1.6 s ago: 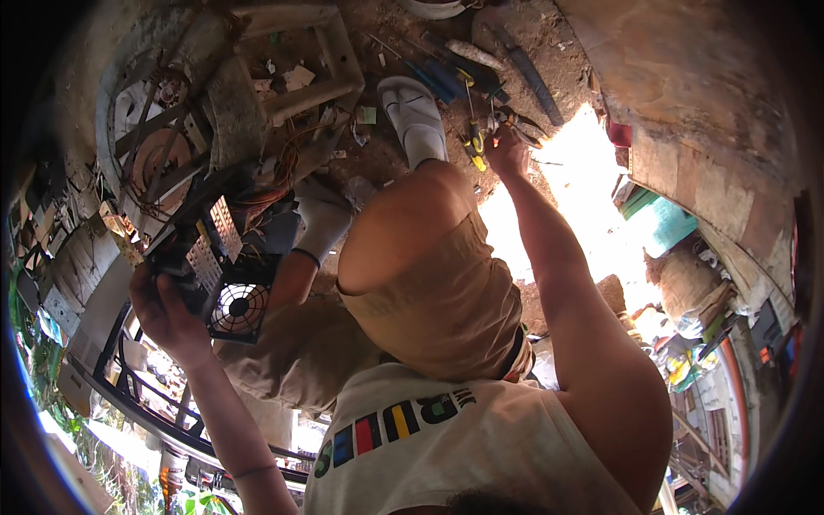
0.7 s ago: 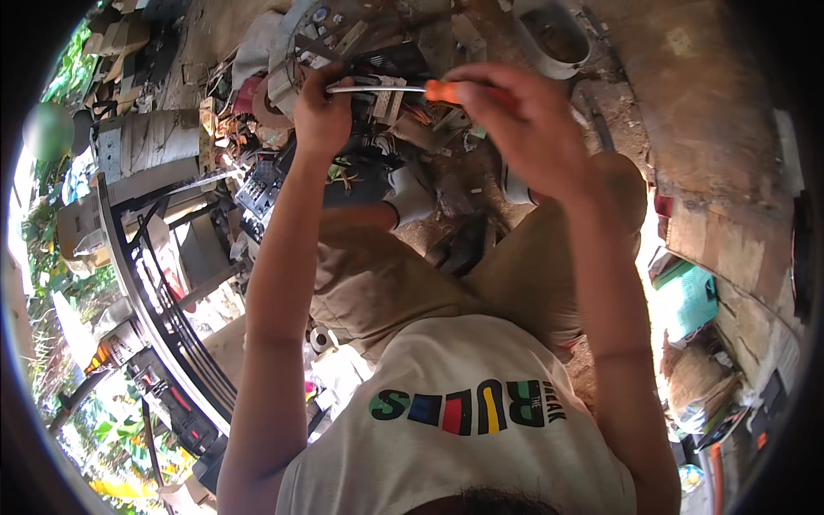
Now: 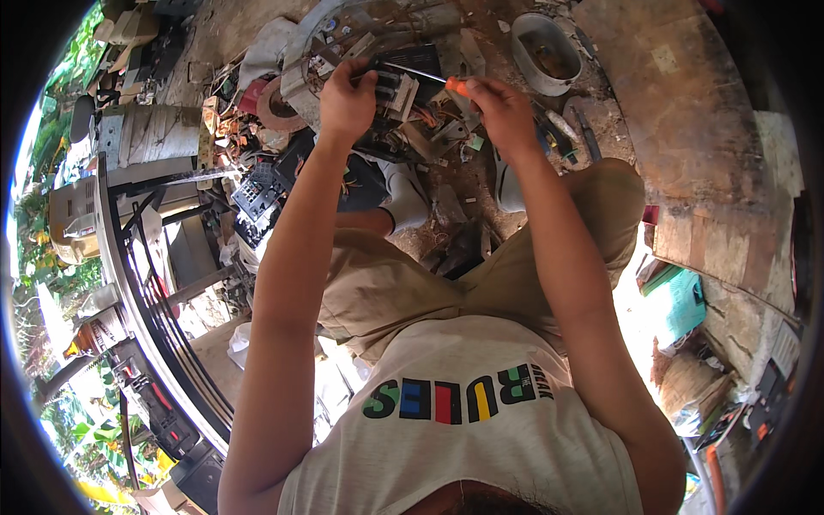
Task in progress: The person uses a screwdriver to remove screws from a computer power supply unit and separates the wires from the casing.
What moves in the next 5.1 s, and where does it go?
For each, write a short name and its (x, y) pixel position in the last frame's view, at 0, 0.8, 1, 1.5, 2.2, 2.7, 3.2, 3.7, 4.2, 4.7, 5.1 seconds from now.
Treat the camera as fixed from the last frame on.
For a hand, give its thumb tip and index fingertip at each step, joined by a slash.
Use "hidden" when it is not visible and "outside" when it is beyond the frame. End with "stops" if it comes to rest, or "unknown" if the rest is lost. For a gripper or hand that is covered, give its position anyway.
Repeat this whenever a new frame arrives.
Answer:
orange-handled screwdriver: (448, 82) (443, 77) (444, 78) (443, 76) (444, 69) (444, 72) (448, 65) (444, 73) (447, 77) (453, 64) (449, 70)
right hand: (467, 81)/(459, 80) (460, 77)/(459, 77) (457, 82)/(459, 80) (454, 80)/(458, 72) (468, 64)/(468, 62) (468, 67)/(472, 57) (474, 60)/(475, 51) (472, 63)/(468, 60) (460, 78)/(452, 77) (484, 45)/(475, 52) (475, 65)/(470, 72)

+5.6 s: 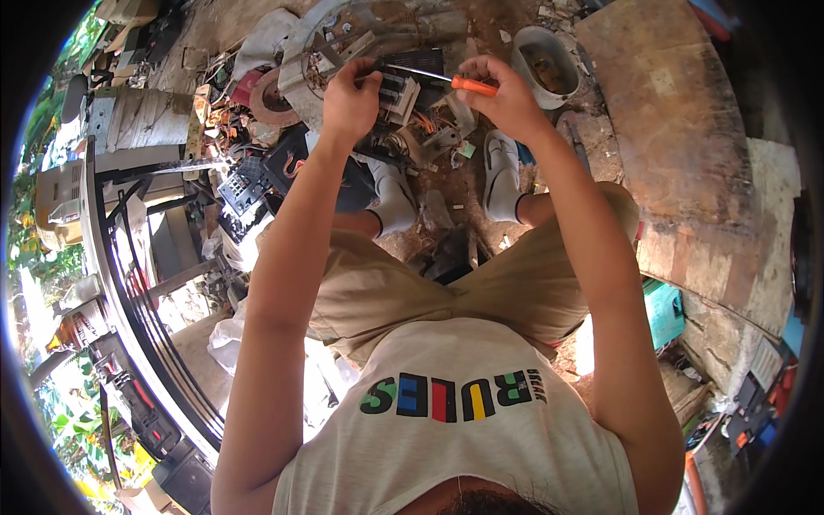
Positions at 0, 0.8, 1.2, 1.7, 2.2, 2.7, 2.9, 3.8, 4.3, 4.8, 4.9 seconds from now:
orange-handled screwdriver: (451, 81) (452, 81) (453, 75) (454, 79) (452, 78) (451, 83) (485, 91) (413, 74) (459, 88) (451, 86) (451, 86)
right hand: (459, 83)/(461, 78) (481, 66)/(459, 90) (468, 83)/(455, 58) (484, 73)/(480, 81) (469, 83)/(472, 69) (463, 88)/(464, 68) (471, 98)/(477, 78) (394, 116)/(414, 78) (469, 102)/(467, 83) (463, 94)/(461, 82) (463, 95)/(461, 82)

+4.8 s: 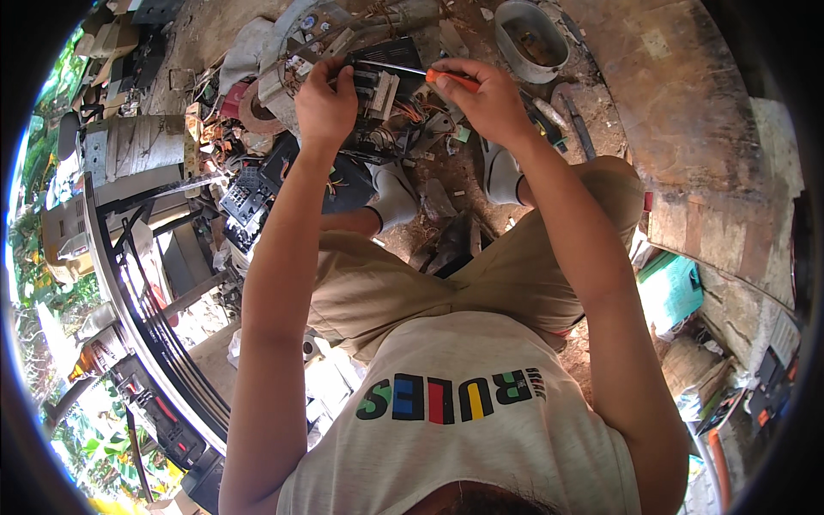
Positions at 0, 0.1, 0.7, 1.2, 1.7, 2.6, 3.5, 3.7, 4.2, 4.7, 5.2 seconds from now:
open black computer power supply unit with wires: (379, 88) (379, 88) (379, 88) (380, 87) (381, 87) (378, 87) (378, 87) (349, 96) (333, 114) (332, 56) (319, 103)
orange-handled screwdriver: (425, 73) (425, 73) (427, 68) (429, 68) (431, 63) (401, 83) (397, 80) (454, 93) (425, 68) (365, 15) (321, 95)
left hand: (348, 66)/(340, 63) (349, 66)/(341, 63) (349, 68)/(342, 64) (351, 67)/(346, 62) (351, 66)/(345, 63) (348, 67)/(345, 64) (353, 70)/(337, 71) (299, 93)/(308, 87) (300, 124)/(299, 101) (254, 142)/(238, 113) (334, 115)/(292, 97)
right hand: (438, 80)/(436, 68) (438, 81)/(435, 68) (458, 61)/(453, 69) (456, 64)/(460, 61) (460, 56)/(458, 45) (388, 111)/(396, 69) (378, 113)/(398, 68) (416, 85)/(435, 47) (389, 88)/(396, 70) (369, 15)/(349, 3) (309, 82)/(308, 83)

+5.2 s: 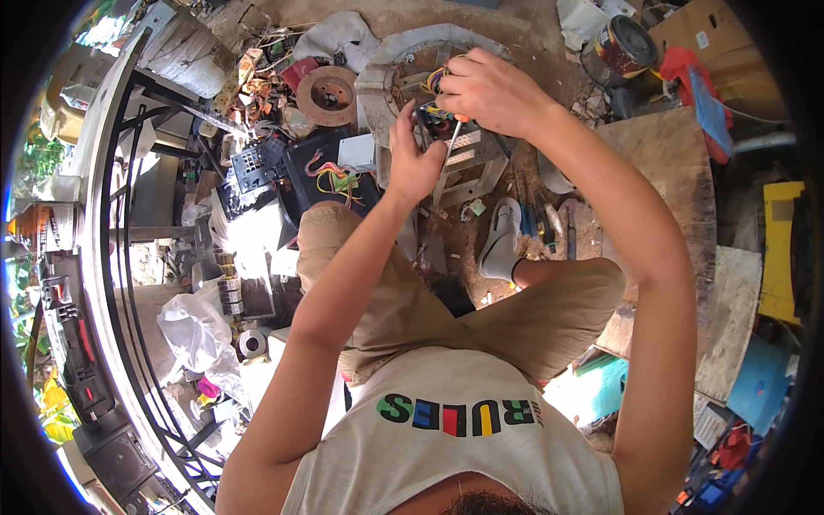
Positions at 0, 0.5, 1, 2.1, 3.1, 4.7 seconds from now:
open black computer power supply unit with wires: (440, 126) (452, 138) (444, 141) (449, 153) (448, 154) (455, 156)
orange-handled screwdriver: (460, 124) (472, 152) (493, 191) (477, 187) (479, 182) (492, 171)
left hand: (435, 142)/(408, 105) (458, 144)/(434, 123) (447, 128)/(430, 131) (432, 171)/(412, 139) (448, 181)/(424, 139) (454, 180)/(430, 138)
right hand: (458, 109)/(455, 108) (480, 131)/(454, 121) (495, 209)/(499, 189) (482, 203)/(485, 181) (499, 182)/(480, 187) (495, 184)/(489, 170)

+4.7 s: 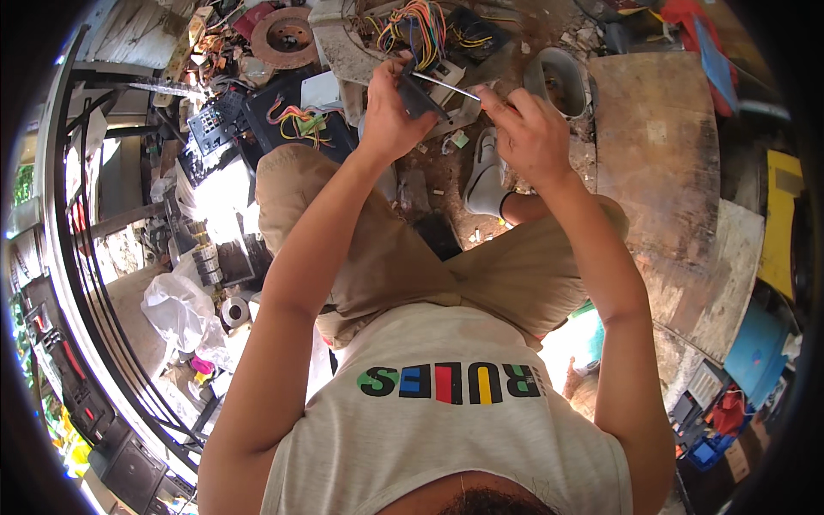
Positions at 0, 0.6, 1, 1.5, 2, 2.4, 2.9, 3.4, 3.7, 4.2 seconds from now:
open black computer power supply unit with wires: (431, 82) (431, 81) (431, 81) (432, 80) (424, 82) (438, 105) (439, 102) (446, 93) (435, 94) (434, 93)
orange-handled screwdriver: (476, 98) (476, 105) (468, 113) (474, 111) (436, 56) (402, 61) (406, 69) (494, 33) (508, 35) (485, 18)
left hand: (432, 110)/(401, 64) (429, 107)/(401, 65) (430, 107)/(400, 65) (434, 106)/(403, 65) (429, 85)/(391, 59) (402, 84)/(404, 89) (432, 113)/(407, 100) (410, 60)/(386, 56) (380, 62)/(359, 60) (377, 72)/(356, 75)
right hand: (481, 112)/(474, 96) (483, 116)/(485, 94) (477, 123)/(461, 118) (500, 108)/(494, 92) (442, 53)/(453, 37) (401, 59)/(405, 48) (408, 72)/(430, 62) (481, 39)/(499, 43) (493, 38)/(508, 44) (494, 29)/(494, 9)

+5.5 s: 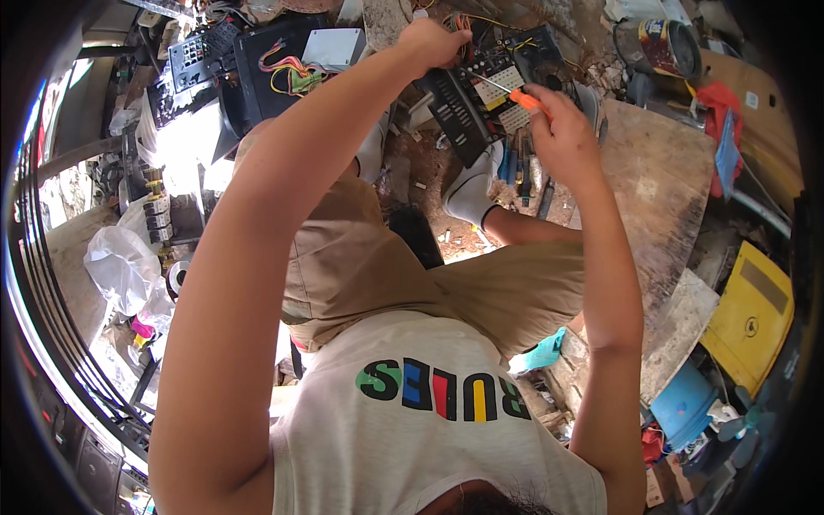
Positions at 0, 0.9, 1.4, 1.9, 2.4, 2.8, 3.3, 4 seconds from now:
open black computer power supply unit with wires: (489, 98) (480, 113) (509, 102) (529, 111) stops
orange-handled screwdriver: (511, 94) (517, 72) (506, 44) (561, 150) (538, 118) (534, 109) (530, 114) (525, 103)
left hand: (471, 39)/(449, 52) (440, 83)/(458, 70) (466, 82)/(486, 70) (491, 94)/(502, 83) (498, 95)/(495, 81) stops
right hand: (539, 109)/(531, 88) (525, 91)/(529, 72) (521, 55)/(521, 36) (577, 166)/(575, 145) (550, 122)/(548, 115) (546, 111)/(546, 101) (548, 125)/(535, 111) (530, 108)/(547, 107)

